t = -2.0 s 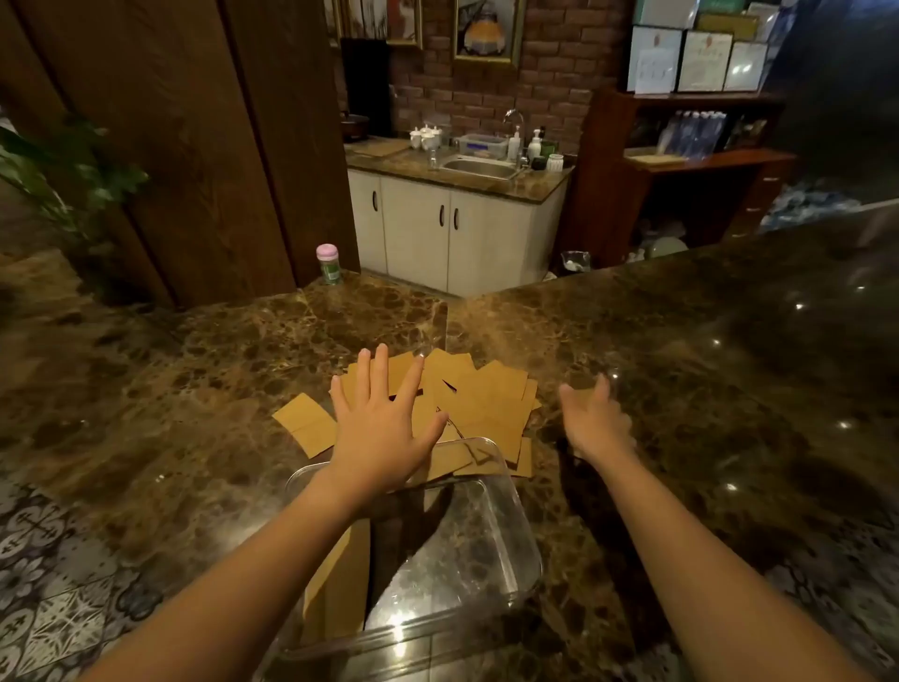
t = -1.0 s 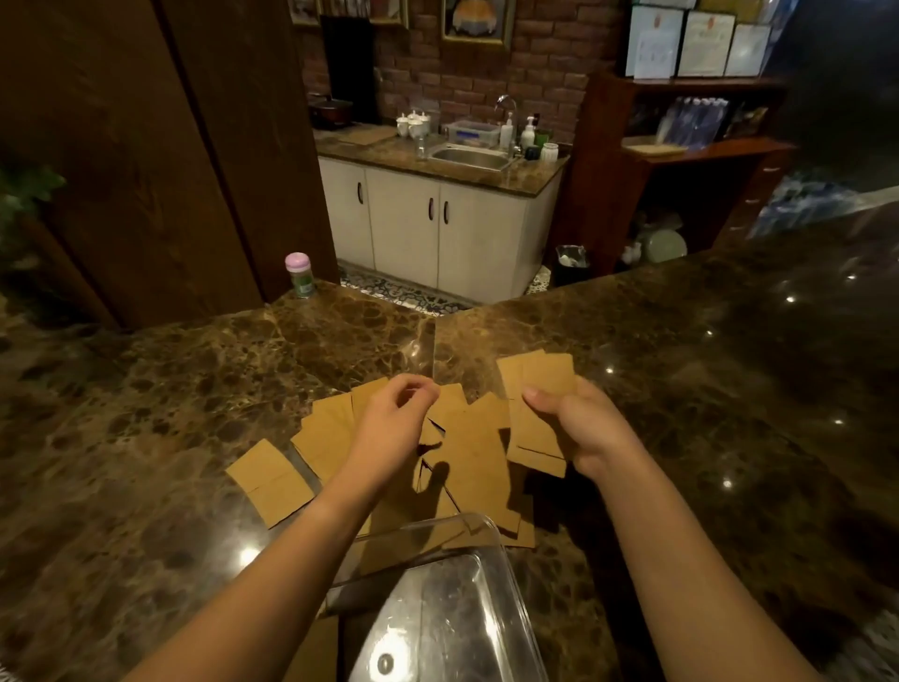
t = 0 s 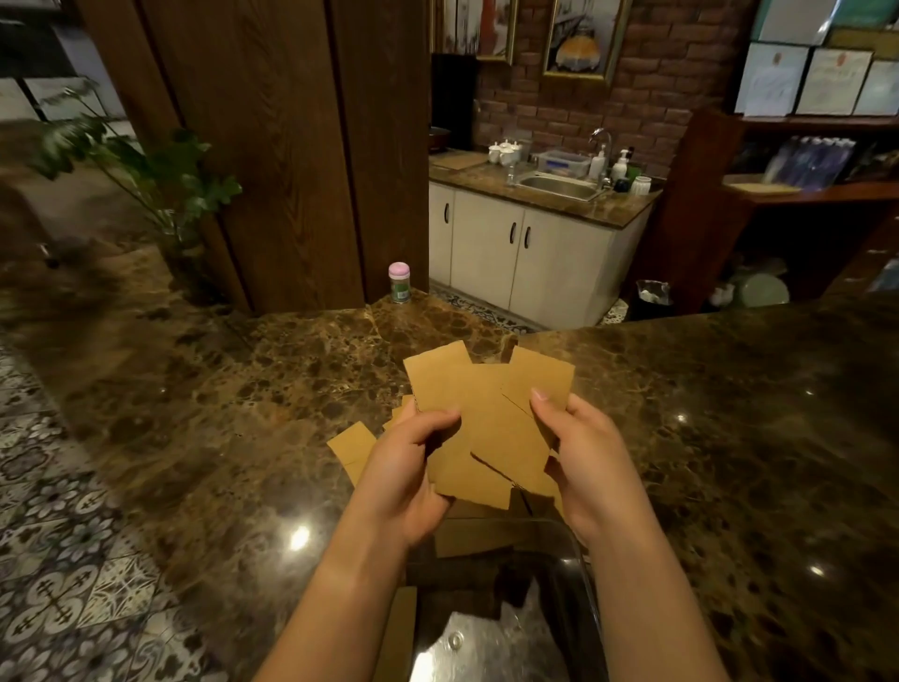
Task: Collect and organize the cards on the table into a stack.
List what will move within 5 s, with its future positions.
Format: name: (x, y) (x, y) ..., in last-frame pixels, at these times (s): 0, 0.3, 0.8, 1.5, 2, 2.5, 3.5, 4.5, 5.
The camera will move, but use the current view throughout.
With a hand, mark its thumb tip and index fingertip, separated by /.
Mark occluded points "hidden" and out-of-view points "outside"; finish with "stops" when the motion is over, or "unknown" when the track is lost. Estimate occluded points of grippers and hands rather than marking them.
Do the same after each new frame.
stack of brown cards: (486, 422) (486, 422) (444, 437) (431, 423) (460, 444) (447, 502) (446, 448) (456, 411) (414, 397)
handful of brown cards: hidden hidden hidden hidden hidden hidden (585, 402) (551, 389) (476, 406)
left hand: (464, 414)/(469, 375) (474, 411)/(466, 378) (456, 397)/(468, 396) (423, 389)/(448, 380) (461, 406)/(498, 414) (475, 435)/(495, 431) (443, 407)/(454, 394) (476, 386)/(442, 339) (459, 391)/(419, 334)
right hand: (533, 386)/(517, 383) (520, 393)/(507, 388) (498, 467)/(466, 444) (544, 397)/(568, 361) (441, 456)/(491, 352) (432, 548)/(411, 399) (568, 393)/(579, 379) (578, 352)/(570, 368) (490, 406)/(483, 416)

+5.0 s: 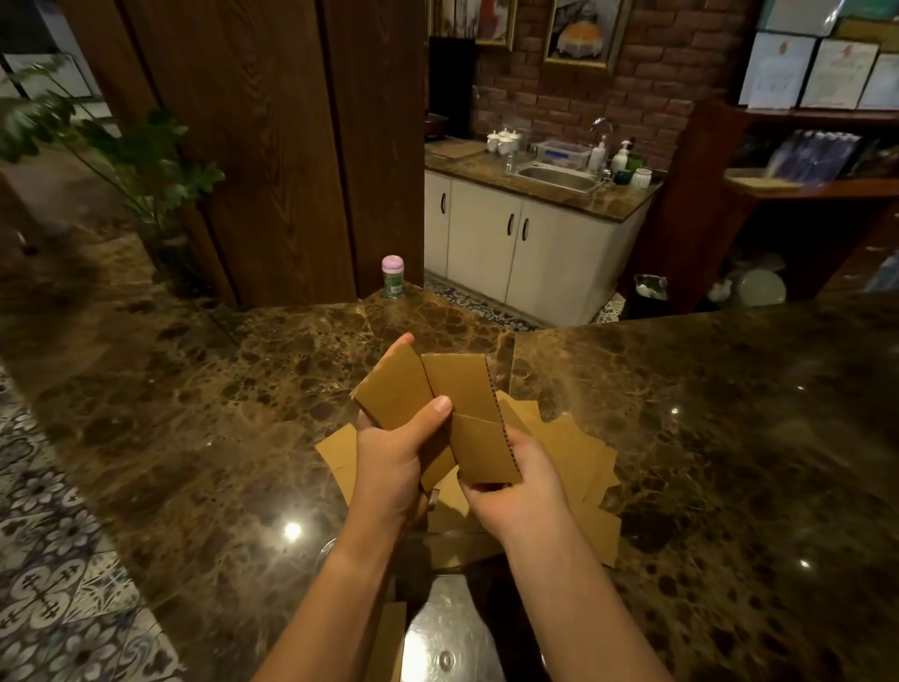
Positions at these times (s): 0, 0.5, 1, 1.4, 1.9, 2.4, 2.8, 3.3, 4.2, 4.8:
stack of brown cards: (405, 408) (384, 415) (461, 506) (441, 443) (450, 465) (441, 462) (448, 449) (431, 436) (421, 434) (413, 463)
handful of brown cards: (471, 415) (500, 434) (515, 426) (505, 410) hidden hidden hidden hidden hidden hidden
handful of brown cards: hidden hidden hidden hidden (586, 448) (569, 437) (620, 379) (515, 398) (510, 412) (485, 436)
left hand: (453, 402)/(411, 339) (419, 382)/(414, 362) (499, 457)/(518, 452) (435, 394)/(441, 368) (461, 412)/(455, 379) (451, 411)/(460, 389) (454, 402)/(456, 380) (464, 433)/(445, 366) (454, 442)/(438, 362) (443, 454)/(452, 396)
right hand: (486, 416)/(478, 426) (485, 429)/(496, 402) (502, 433)/(495, 417) (498, 407)/(522, 344) (463, 418)/(491, 354) (552, 453)/(590, 432) (619, 366)/(641, 354) (526, 389)/(538, 361) (521, 402)/(509, 367) (517, 465)/(500, 469)

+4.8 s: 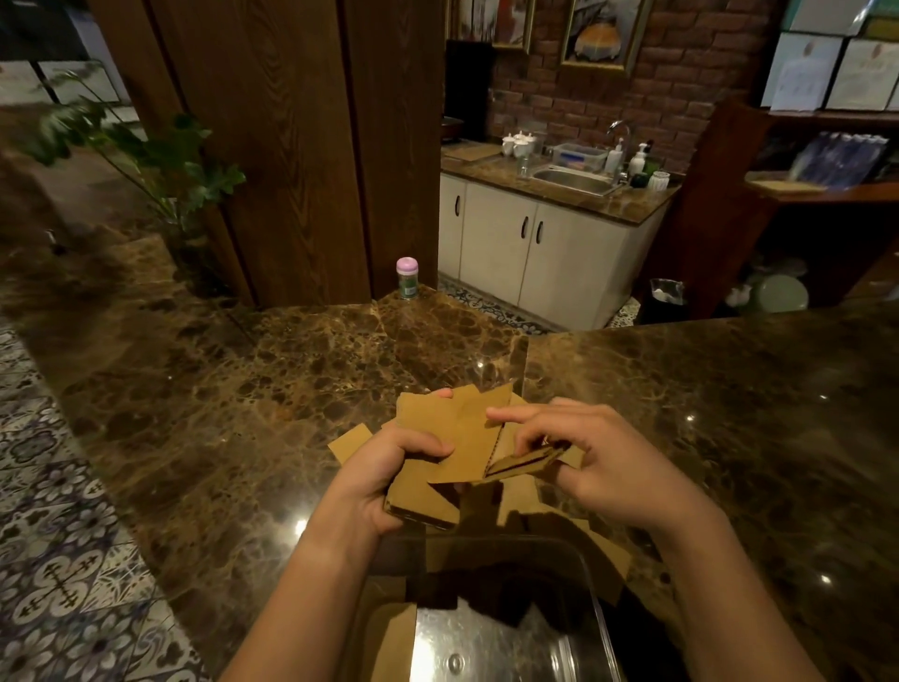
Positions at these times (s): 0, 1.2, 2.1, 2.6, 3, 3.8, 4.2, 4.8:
stack of brown cards: (426, 464) (425, 433) (424, 443) (470, 446) (441, 450) (398, 452) (408, 446) (436, 452)
handful of brown cards: (499, 439) (507, 434) (505, 400) hidden hidden hidden hidden hidden
handful of brown cards: hidden hidden hidden hidden hidden (497, 443) (566, 413) (492, 423)
left hand: (455, 456)/(465, 398) (452, 412)/(432, 358) (439, 393)/(429, 366) (463, 402)/(461, 378) (426, 385)/(463, 403) (402, 404)/(397, 389) (411, 398)/(405, 385) (454, 429)/(459, 368)
right hand: (530, 469)/(513, 472) (515, 416)/(509, 387) (513, 403)/(517, 373) (473, 422)/(473, 405) (410, 465)/(417, 420) (487, 445)/(495, 443) (574, 399)/(579, 388) (508, 392)/(523, 374)

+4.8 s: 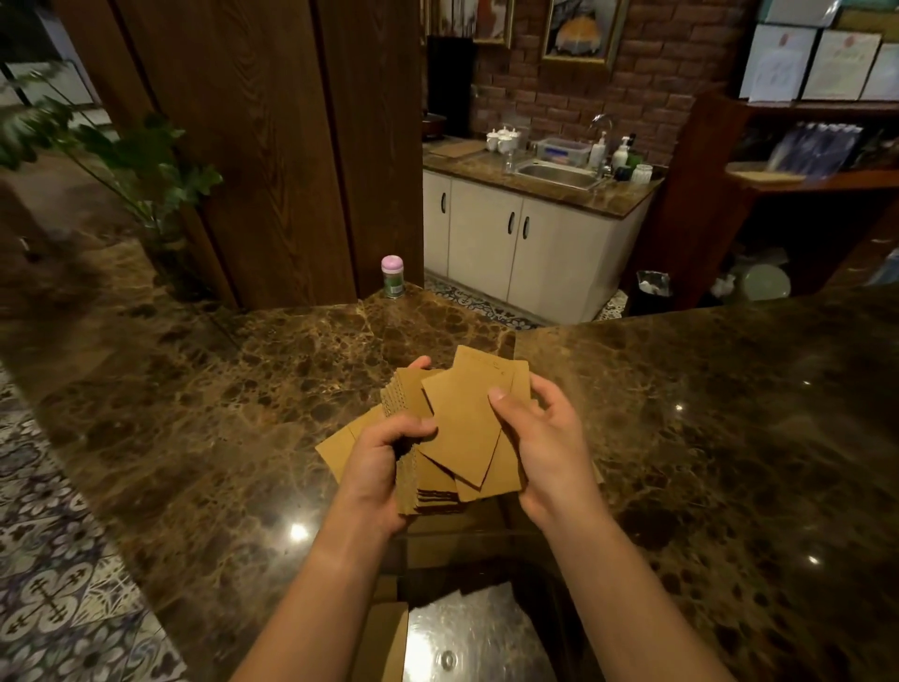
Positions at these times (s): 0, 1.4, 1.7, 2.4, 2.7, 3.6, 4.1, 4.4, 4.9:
stack of brown cards: (421, 450) (422, 462) (398, 446) (415, 437) (442, 454) (428, 464) (432, 463) (444, 532) (417, 587)
handful of brown cards: (478, 419) (447, 432) (514, 380) (503, 405) (520, 483) (485, 443) hidden hidden hidden
left hand: (439, 427)/(443, 365) (419, 427)/(423, 386) (413, 398)/(408, 373) (427, 446)/(438, 373) (439, 406)/(446, 373) (402, 390)/(426, 384) (424, 407)/(451, 382) (474, 485)/(473, 419) (438, 500)/(458, 510)
right hand: (492, 388)/(507, 369) (473, 474)/(445, 417) (524, 369)/(501, 393) (519, 402)/(502, 422) (471, 435)/(465, 460) (525, 444)/(542, 434) (437, 544)/(443, 528) (418, 651)/(425, 408) outside/(331, 489)

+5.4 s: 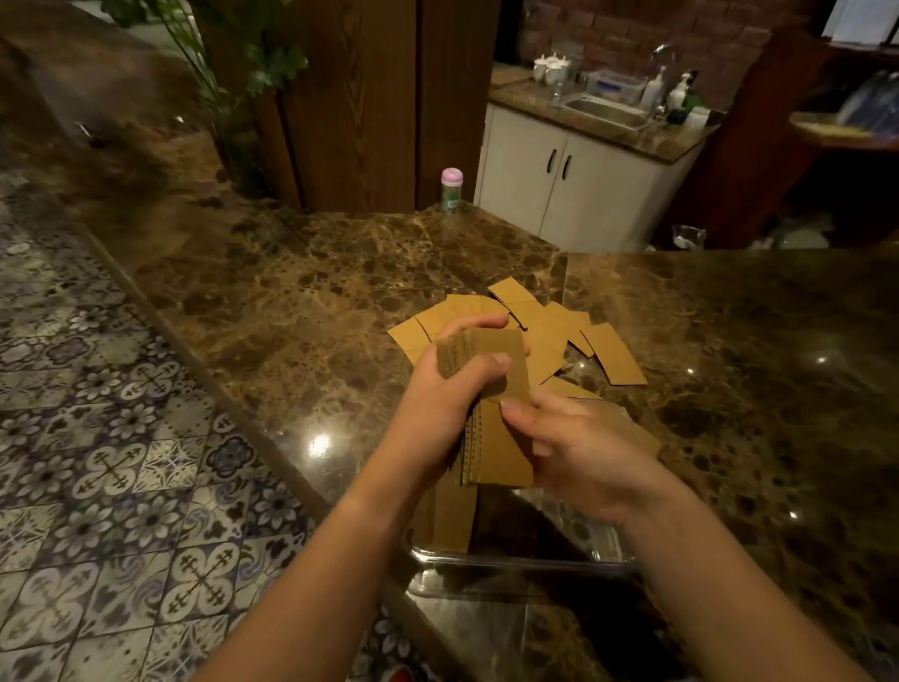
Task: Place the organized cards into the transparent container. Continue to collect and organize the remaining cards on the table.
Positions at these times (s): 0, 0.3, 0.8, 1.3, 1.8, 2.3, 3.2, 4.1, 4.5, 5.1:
stack of brown cards: (492, 411) (509, 474) (447, 480) (440, 471) stops
stack of brown cards: hidden (526, 356) (526, 356) (526, 356) (546, 349) (549, 329) (528, 255) (533, 254) (535, 304) (509, 282)
left hand: (509, 359)/(508, 321) (411, 383)/(394, 347) (425, 412)/(415, 390) (423, 387)/(404, 365) (520, 342)/(525, 344) (507, 305)/(513, 308) (539, 249)/(537, 215) (454, 218)/(527, 252) (530, 283)/(545, 252) (487, 245)/(498, 243)
right hand: (501, 409)/(476, 404) (498, 465)/(494, 466) (430, 450)/(416, 459) (485, 415)/(482, 419) (530, 337)/(562, 342) (570, 306)/(570, 297) (562, 228)/(558, 208) (544, 277)/(554, 233) (545, 299)/(547, 281) (572, 271)/(580, 256)

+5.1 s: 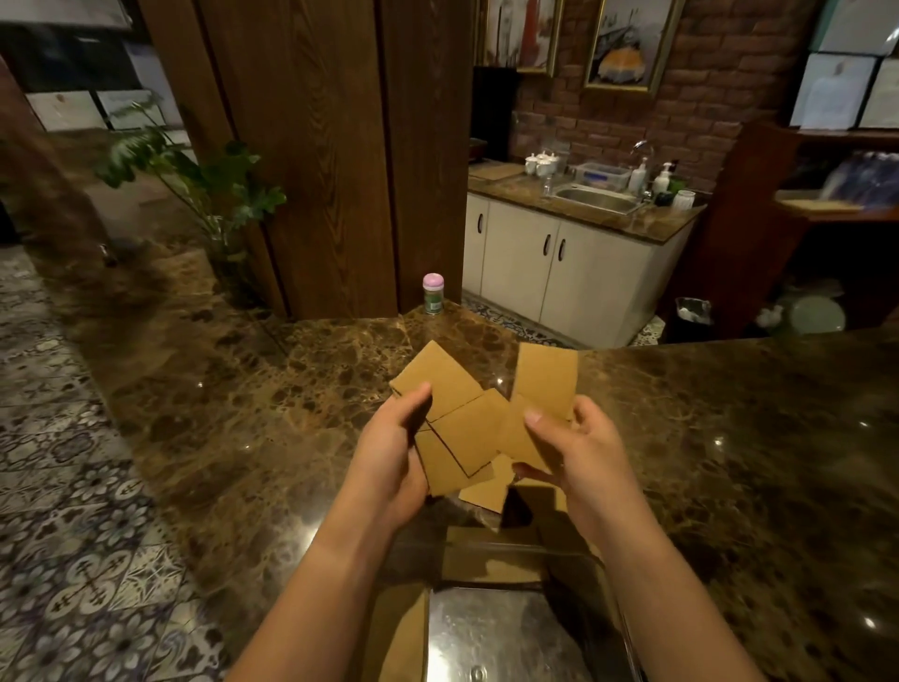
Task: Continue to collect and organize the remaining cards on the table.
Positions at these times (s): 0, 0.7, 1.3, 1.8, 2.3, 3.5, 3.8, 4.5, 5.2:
stack of brown cards: (464, 418) (471, 422) (460, 461) (464, 451) (461, 454) (458, 427) (457, 430) (490, 451) (401, 444)
handful of brown cards: hidden hidden (585, 449) (575, 441) (575, 435) (509, 509) (568, 384) hidden hidden
left hand: (432, 386)/(448, 378) (428, 377)/(466, 379) (459, 424)/(460, 386) (476, 410)/(487, 417) (468, 413)/(484, 421) (478, 414)/(484, 362) (464, 423)/(464, 360) (500, 411)/(511, 382) (401, 401)/(401, 382)
right hand: (526, 409)/(536, 390) (513, 421)/(513, 399) (461, 448)/(482, 416) (559, 432)/(611, 441) (568, 433)/(574, 419) (494, 482)/(508, 481) (547, 407)/(554, 382) (503, 439)/(477, 426) (507, 397)/(525, 400)

